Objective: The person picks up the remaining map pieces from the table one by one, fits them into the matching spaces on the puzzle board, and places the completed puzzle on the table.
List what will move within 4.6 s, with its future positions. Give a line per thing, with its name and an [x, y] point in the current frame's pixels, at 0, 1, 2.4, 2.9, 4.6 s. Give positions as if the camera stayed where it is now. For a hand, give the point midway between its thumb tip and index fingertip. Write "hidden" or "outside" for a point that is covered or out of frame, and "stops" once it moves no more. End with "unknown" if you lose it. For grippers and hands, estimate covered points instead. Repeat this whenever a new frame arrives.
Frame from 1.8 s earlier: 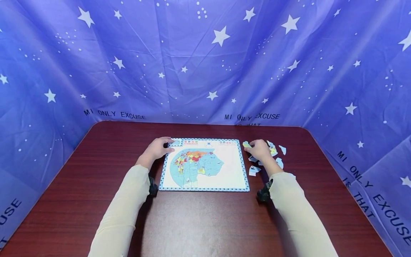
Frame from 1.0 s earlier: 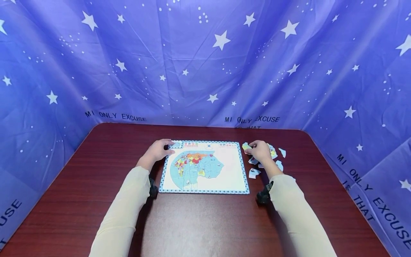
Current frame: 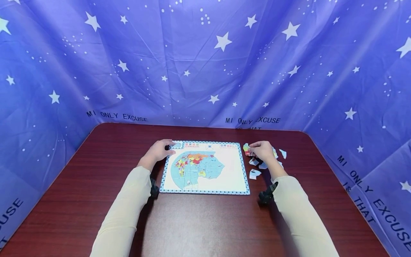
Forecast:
green and red map puzzle piece: [247, 149] [243, 147] [235, 149] [233, 150] [224, 153]
right hand: [253, 148] [249, 145] [240, 146] [237, 148] [228, 152]

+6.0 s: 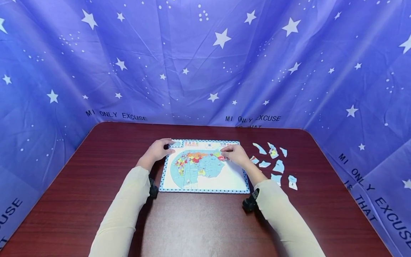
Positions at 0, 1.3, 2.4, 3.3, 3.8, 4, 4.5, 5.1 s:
right hand: [224, 153] [223, 153] [222, 154] [222, 154] [226, 153] [228, 151] [237, 149] [250, 146]

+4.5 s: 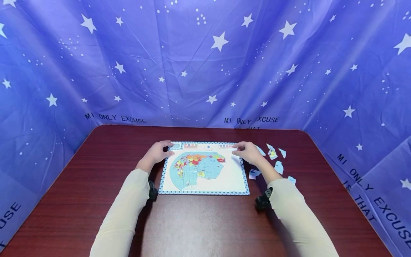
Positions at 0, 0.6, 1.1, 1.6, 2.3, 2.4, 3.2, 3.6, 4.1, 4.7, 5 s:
right hand: [236, 150] [249, 148] [257, 148] [264, 149] [264, 151] [264, 152] [264, 152] [264, 152] [264, 152] [266, 151] [267, 150]

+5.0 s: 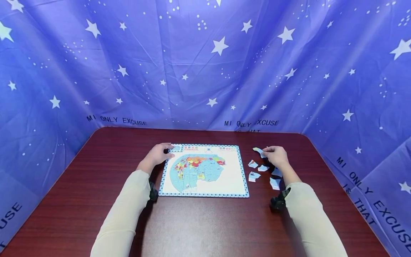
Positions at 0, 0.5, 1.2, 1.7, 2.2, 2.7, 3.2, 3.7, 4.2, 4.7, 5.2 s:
curved light blue map puzzle piece: [259, 151] [259, 150] [254, 150] [252, 150] [249, 150] [248, 150] [246, 150] [241, 151] [238, 151] [235, 152] [232, 152]
right hand: [267, 152] [266, 152] [261, 151] [259, 151] [256, 150] [254, 151] [252, 151] [247, 151] [245, 151] [242, 152] [239, 153]

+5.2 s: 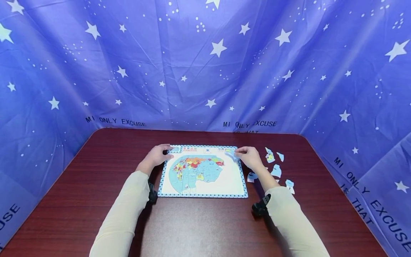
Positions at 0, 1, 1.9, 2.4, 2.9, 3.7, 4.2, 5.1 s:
curved light blue map puzzle piece: [231, 153] [226, 155] [223, 157] stops
right hand: [238, 153] [232, 156] [230, 157] [229, 159] stops

